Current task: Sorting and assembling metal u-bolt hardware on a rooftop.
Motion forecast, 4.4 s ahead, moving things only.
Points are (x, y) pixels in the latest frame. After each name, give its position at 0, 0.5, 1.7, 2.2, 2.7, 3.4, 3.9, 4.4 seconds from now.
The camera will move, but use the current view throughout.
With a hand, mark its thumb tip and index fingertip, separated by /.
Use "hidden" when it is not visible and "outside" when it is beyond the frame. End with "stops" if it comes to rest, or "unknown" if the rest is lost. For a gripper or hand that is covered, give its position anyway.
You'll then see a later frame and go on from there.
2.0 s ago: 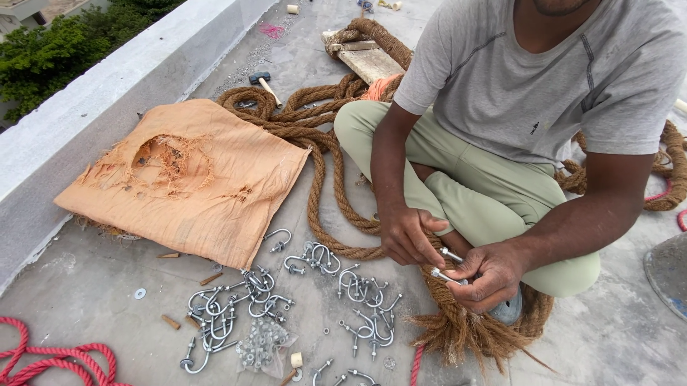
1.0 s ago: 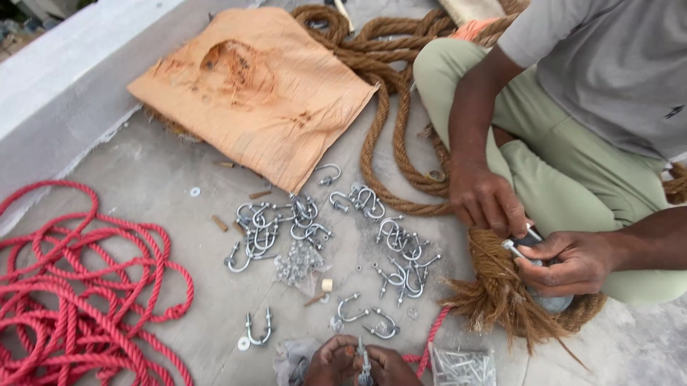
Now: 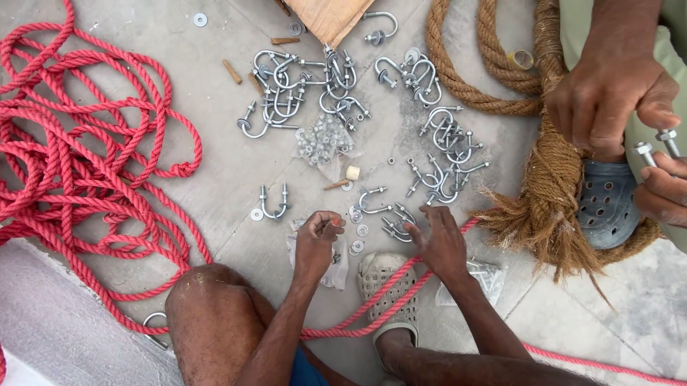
steel u-bolt with nuts and washers: (406, 217) (413, 225) (434, 236) (463, 238) (462, 244) (428, 250) stops
steel u-bolt with nuts and washers: (395, 231) (403, 234) (427, 248) (454, 245) (445, 251) (432, 258) (432, 258) hidden
steel u-bolt with nuts and washers: (372, 200) (372, 200) (398, 231) (430, 230) (422, 234) (412, 240) stops
steel u-bolt: hidden hidden hidden hidden (448, 188) (448, 188) (454, 205) (388, 255)
left hand: (340, 223)/(344, 222) (345, 256)/(340, 241) (394, 228)/(390, 221) (428, 234)/(424, 226) (409, 224)/(409, 214) (393, 225)/(397, 212) (373, 246)/(371, 231) (368, 252)/(368, 233)
right hand: (411, 223)/(425, 210) (411, 234)/(417, 226) (434, 239)/(434, 230) (460, 237)/(455, 232) (449, 242)/(448, 240) (447, 222)/(444, 210) (464, 217)/(463, 219) (405, 253)/(402, 254)

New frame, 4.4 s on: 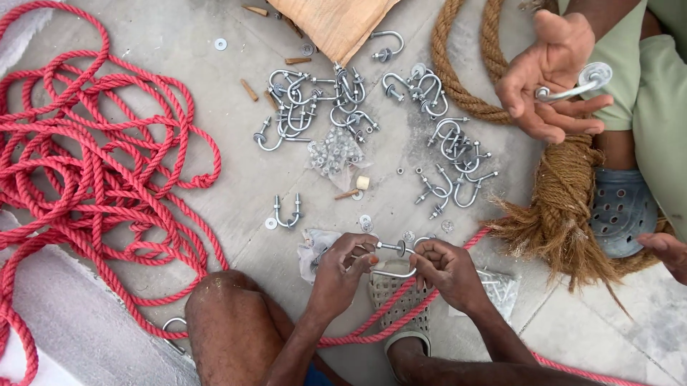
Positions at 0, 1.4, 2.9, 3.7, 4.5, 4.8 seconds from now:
steel u-bolt: (395, 261) (391, 263) (400, 282) (397, 278) (472, 230) (476, 229)
left hand: (375, 257)/(375, 239) (369, 242)/(360, 269) (379, 256)/(390, 243) (380, 264)/(397, 248) (354, 239)/(350, 232) (351, 186)/(351, 177)
right hand: (413, 260)/(411, 261) (394, 271)/(392, 250) (396, 283)/(379, 293) (394, 281)/(380, 289) (460, 241)/(467, 238) (466, 244)/(470, 226)

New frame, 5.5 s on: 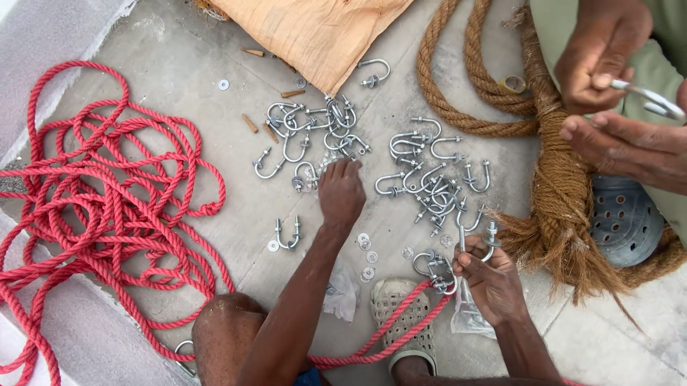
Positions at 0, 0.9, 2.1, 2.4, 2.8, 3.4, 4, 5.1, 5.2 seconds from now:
steel u-bolt: (477, 242) (403, 278) (405, 282) (399, 281) (402, 283) (408, 282) (398, 290) (446, 263) (446, 253)
left hand: (354, 177)/(355, 167) (352, 269)/(363, 273) (377, 274)/(383, 275) (378, 272)/(381, 273) (381, 277)/(385, 277) (379, 271)/(384, 259) (380, 286)/(389, 271) (300, 252)/(289, 240) (299, 255)/(289, 243)
right hand: (465, 260)/(464, 245) (396, 294)/(392, 276) (396, 296)/(397, 291) (390, 293)/(390, 296) (395, 293)/(396, 299) (399, 288)/(399, 290) (394, 294)/(395, 302) (437, 267)/(437, 265) (443, 261)/(440, 261)

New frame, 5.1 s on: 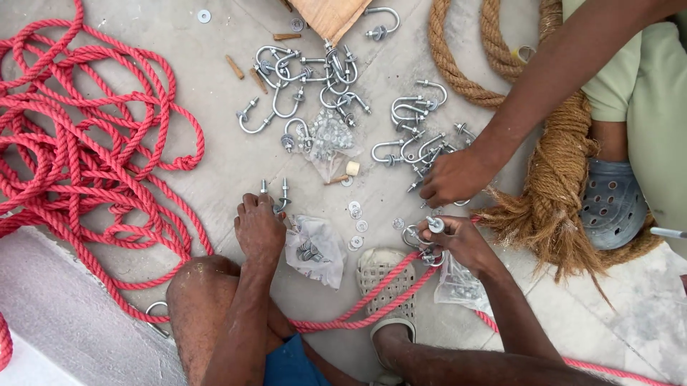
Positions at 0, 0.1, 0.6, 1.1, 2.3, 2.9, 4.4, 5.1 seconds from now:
steel u-bolt: (432, 228) (433, 218) (438, 201) hidden hidden hidden hidden hidden
steel u-bolt with nuts and washers: (275, 197) (273, 196) (355, 166) hidden hidden hidden hidden hidden
clear plastic bag of nuts: (330, 142) (330, 142) (330, 142) (330, 142) (330, 142) (330, 142) (307, 150) (256, 208)
bunch of steel u-bolts: (421, 148) (421, 148) (421, 148) (421, 148) (436, 145) (426, 136) stops
left hand: (280, 213)/(267, 200) (278, 216)/(267, 203) (354, 169)/(347, 172) (373, 227)/(372, 218) (410, 187)/(406, 149) (418, 179)/(413, 165) (255, 157)/(246, 143) (248, 130)/(238, 117)
right hand: (424, 232)/(422, 230) (430, 227)/(426, 226) (451, 202)/(444, 195) (422, 242)/(424, 223) (445, 193)/(478, 158) (444, 184)/(458, 171) (321, 148)/(335, 160) (293, 125)/(288, 114)

